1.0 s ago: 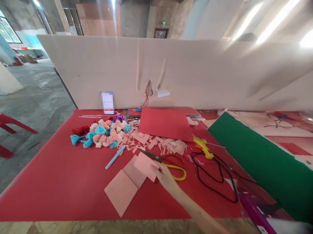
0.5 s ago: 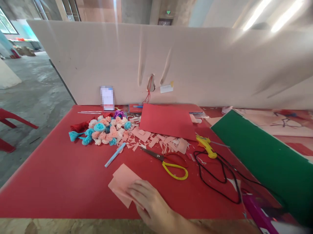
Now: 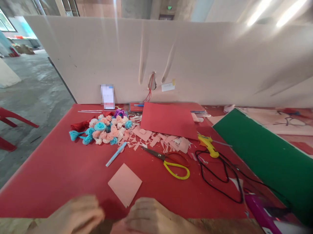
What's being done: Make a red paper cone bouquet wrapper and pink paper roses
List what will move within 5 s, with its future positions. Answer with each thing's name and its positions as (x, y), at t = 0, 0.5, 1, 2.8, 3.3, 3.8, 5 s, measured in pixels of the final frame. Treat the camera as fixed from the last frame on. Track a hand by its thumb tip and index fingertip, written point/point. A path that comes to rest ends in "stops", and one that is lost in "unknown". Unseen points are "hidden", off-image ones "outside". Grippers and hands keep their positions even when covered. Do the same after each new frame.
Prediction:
folded pink paper stack: (125, 185) (127, 185) hidden (94, 160) (97, 154) stops
pink paper square: (122, 227) (152, 169) (154, 169) (151, 171) (152, 170) (146, 180) (94, 154)
left hand: (98, 214)/(107, 199) (121, 199)/(127, 193) unknown
right hand: outside/(119, 231) (158, 167)/(157, 172) (159, 166)/(155, 165) (156, 167)/(153, 166) (158, 164)/(151, 167) (151, 178)/(141, 178) (151, 135)/(148, 136)

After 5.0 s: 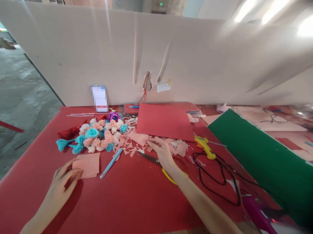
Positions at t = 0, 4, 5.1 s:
large red paper sheet: (164, 121) (145, 168) (152, 189)
right hand: (148, 141)/(145, 141) (171, 159)/(170, 151) (173, 160)/(165, 148)

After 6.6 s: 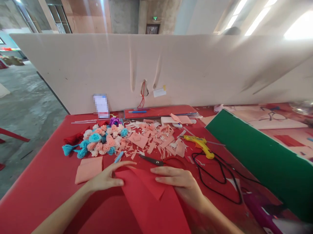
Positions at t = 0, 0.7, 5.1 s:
large red paper sheet: (149, 198) (150, 199) (167, 195)
left hand: (125, 182)/(135, 164) (131, 175)/(138, 169) (125, 180)/(131, 161)
right hand: (164, 182)/(156, 180) (166, 172)/(156, 177) unknown

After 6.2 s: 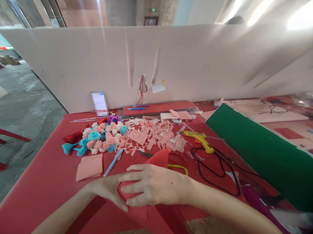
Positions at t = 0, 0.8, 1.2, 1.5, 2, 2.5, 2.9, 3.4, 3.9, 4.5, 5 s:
large red paper sheet: (151, 198) (137, 149) (135, 147) (129, 143) (127, 141) (127, 138) (129, 137) (124, 138) stops
left hand: (129, 214)/(144, 181) (127, 162)/(121, 149) (122, 152)/(117, 144) (121, 151)/(116, 143) (119, 153)/(120, 146) (127, 152)/(121, 143) (131, 157)/(120, 144) (126, 157)/(125, 147) (127, 157)/(126, 147) (127, 155)/(124, 144) (127, 154)/(120, 141)
right hand: (133, 197)/(131, 201) (187, 148)/(185, 154) (167, 174)/(171, 184) (126, 175)/(130, 160) (126, 158)/(130, 153) (125, 165)/(130, 149) (122, 170)/(126, 153) (123, 169)/(123, 154) (124, 167)/(119, 153) (136, 147)/(136, 139) (136, 148)/(136, 144)

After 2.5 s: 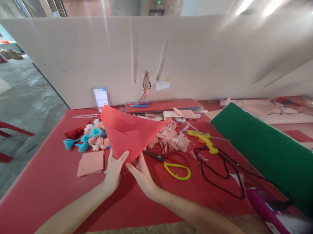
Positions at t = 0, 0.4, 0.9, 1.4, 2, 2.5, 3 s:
left hand: (128, 150)/(123, 140) (132, 155)/(122, 142) (127, 155)/(127, 144) (129, 154)/(128, 145) (129, 153)/(126, 141) (128, 152)/(122, 139) (127, 151)/(121, 139)
right hand: (127, 163)/(132, 146) (123, 168)/(127, 151) (124, 167)/(124, 152) (126, 165)/(121, 151) (138, 146)/(138, 137) (138, 146)/(138, 142) (138, 147)/(137, 143)

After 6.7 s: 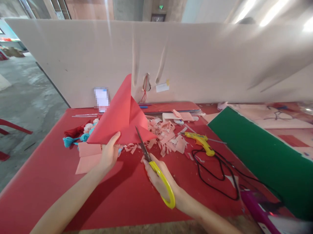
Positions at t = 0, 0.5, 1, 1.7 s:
large red paper sheet: hidden (127, 122) (129, 125) (131, 130)

